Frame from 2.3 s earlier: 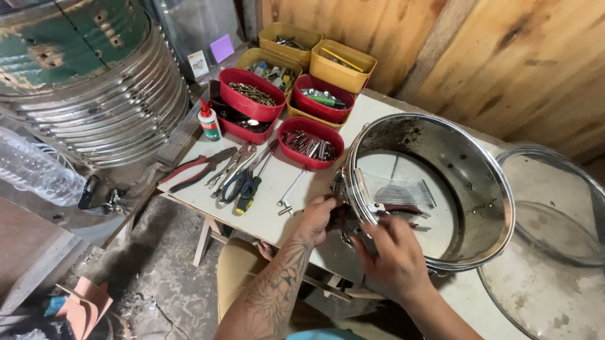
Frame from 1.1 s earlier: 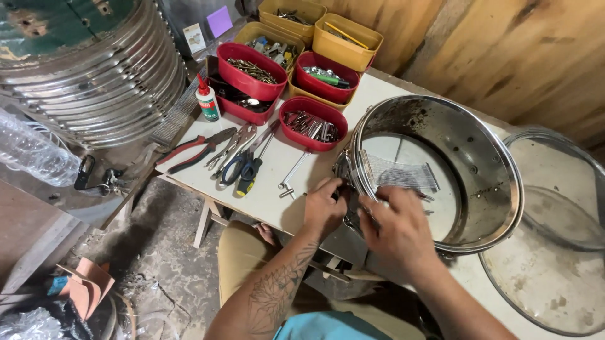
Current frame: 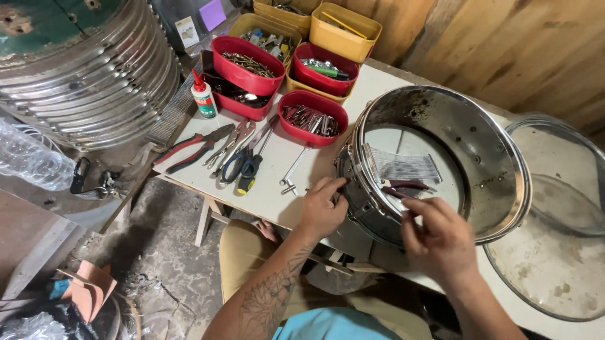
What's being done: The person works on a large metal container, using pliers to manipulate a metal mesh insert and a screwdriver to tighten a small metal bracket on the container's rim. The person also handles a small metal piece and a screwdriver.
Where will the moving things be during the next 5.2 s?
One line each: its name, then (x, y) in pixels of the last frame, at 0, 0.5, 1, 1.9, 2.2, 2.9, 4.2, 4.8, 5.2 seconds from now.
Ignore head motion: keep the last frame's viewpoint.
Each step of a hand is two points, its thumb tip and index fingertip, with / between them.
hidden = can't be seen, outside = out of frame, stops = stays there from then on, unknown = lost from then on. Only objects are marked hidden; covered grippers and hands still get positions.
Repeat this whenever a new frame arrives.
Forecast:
left hand: (342, 195)/(344, 178) (335, 233)/(330, 231) (331, 216)/(327, 227) (329, 216)/(322, 225) (359, 231)/(357, 236) (346, 194)/(347, 189) (352, 182)/(350, 179) (342, 184)/(343, 183) (339, 190)/(337, 188)
right hand: (406, 218)/(403, 203) (444, 230)/(442, 223) (448, 236)/(450, 224) (434, 244)/(436, 231) (382, 252)/(380, 240) (382, 241)/(382, 242) (392, 216)/(396, 213) (433, 221)/(435, 223) (473, 224)/(471, 227)

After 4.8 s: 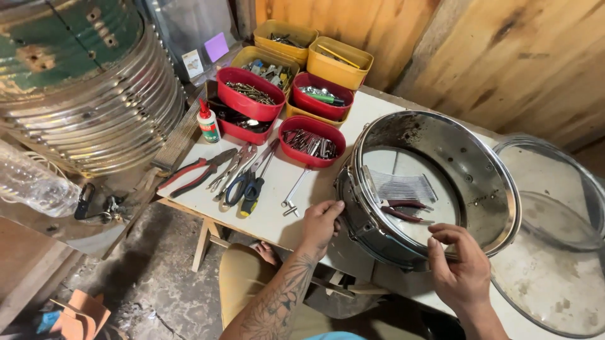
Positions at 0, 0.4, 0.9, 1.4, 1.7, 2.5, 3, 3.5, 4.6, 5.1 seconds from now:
left hand: (343, 205)/(343, 204) (339, 211)/(338, 209) (341, 196)/(337, 186) (344, 196)/(339, 187) (346, 192)/(337, 183) (359, 217)/(360, 221) (384, 221)/(368, 225) (389, 218)/(370, 222) (387, 231)/(377, 224) (371, 237)/(373, 220)
right hand: (433, 239)/(435, 241) (471, 241)/(468, 244) (437, 228)/(427, 221) (420, 209)/(417, 210) (386, 168)/(384, 168) (368, 162)/(367, 165) (380, 166)/(374, 166) (375, 175)/(375, 178) (379, 206)/(382, 207) (375, 210)/(378, 205)

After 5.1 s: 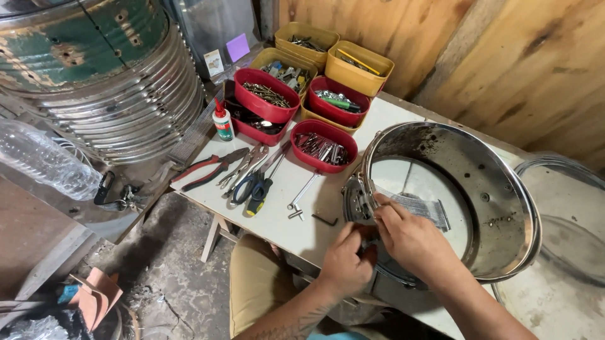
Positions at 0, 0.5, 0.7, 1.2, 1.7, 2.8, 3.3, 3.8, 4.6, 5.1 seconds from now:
left hand: (370, 250)/(375, 232) (349, 223)/(347, 211) (363, 222)/(358, 205) (361, 213)/(355, 206) (351, 204)/(348, 197) (352, 203)/(347, 200) (356, 198)/(354, 199) (351, 199)/(347, 200) (355, 196)/(352, 197) (353, 195)/(350, 206)
right hand: (377, 223)/(381, 217) (378, 223)/(380, 220) (377, 223)/(381, 220) (377, 223)/(381, 220) (379, 223)/(381, 220) (392, 217)/(389, 208) (388, 173)/(382, 173) (370, 189)/(365, 189) (360, 187)/(355, 185) (366, 191)/(360, 188)

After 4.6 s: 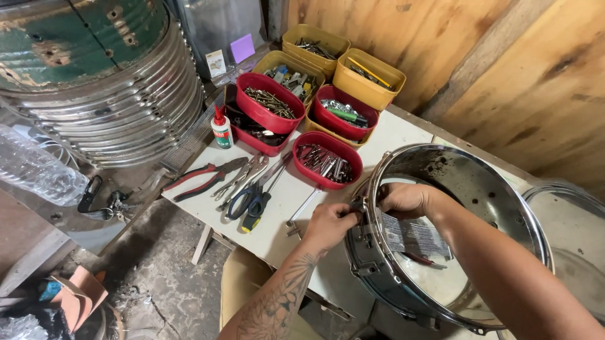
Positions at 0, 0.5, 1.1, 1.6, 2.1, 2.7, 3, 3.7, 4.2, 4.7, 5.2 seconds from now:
left hand: (358, 221)/(355, 220) (357, 222)/(352, 233) (360, 222)/(357, 228) (360, 221)/(358, 228) (358, 223)/(357, 229) (359, 223)/(357, 228) (361, 222)/(359, 227) (360, 220)/(359, 227) (360, 222)/(358, 227) (360, 222)/(356, 231) (358, 218)/(349, 232)
right hand: (364, 212)/(359, 209) (370, 217)/(364, 213) (369, 213)/(363, 210) (367, 213)/(363, 212) (366, 213)/(361, 212) (365, 215)/(362, 214) (368, 216)/(362, 215) (375, 216)/(369, 215) (367, 215)/(364, 212) (373, 216)/(370, 213) (373, 217)/(372, 214)

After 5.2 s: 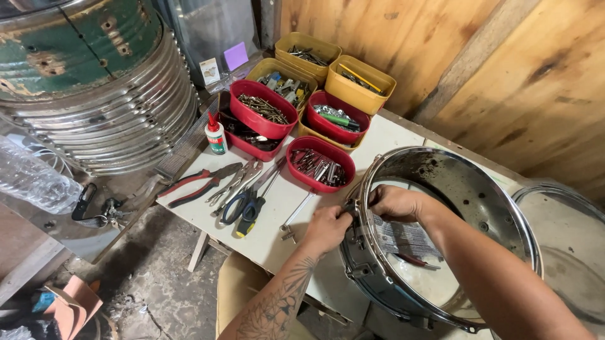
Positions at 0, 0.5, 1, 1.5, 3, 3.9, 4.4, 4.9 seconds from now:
small metal screw: hidden hidden hidden (402, 209) (412, 265) (397, 193) (389, 205) (389, 205)
left hand: (351, 220)/(342, 234) (353, 222)/(343, 236) (353, 223)/(346, 236) (352, 221)/(347, 234) (403, 280)/(417, 278) (306, 224)/(302, 219) (345, 257)/(345, 250) (344, 238)/(342, 233)
right hand: (366, 219)/(365, 216) (353, 220)/(352, 218) (354, 215)/(356, 217) (406, 205)/(400, 204) (409, 268)/(393, 261) (407, 205)/(401, 202) (428, 236)/(411, 231) (405, 257)/(400, 260)

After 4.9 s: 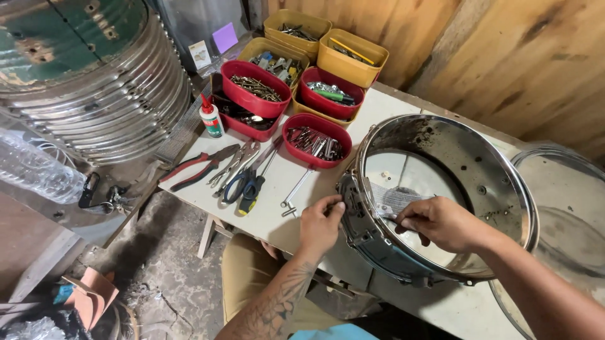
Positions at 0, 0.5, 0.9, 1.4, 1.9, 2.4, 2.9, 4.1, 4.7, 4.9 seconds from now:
left hand: (343, 209)/(341, 205) (349, 217)/(346, 212) (345, 211)/(343, 209) (346, 208)/(346, 208) (344, 205)/(344, 204) (349, 207)/(346, 204) (349, 208)/(347, 208) (343, 207)/(344, 210) (349, 216)/(348, 220) (354, 219)/(354, 223)
right hand: (403, 222)/(399, 226) (398, 228)/(393, 224) (397, 228)/(382, 228) (386, 228)/(373, 228) (394, 226)/(384, 231) (394, 223)/(383, 231) (387, 216)/(380, 218) (380, 220)/(377, 222) (380, 215)/(373, 220) (371, 215)/(369, 225)

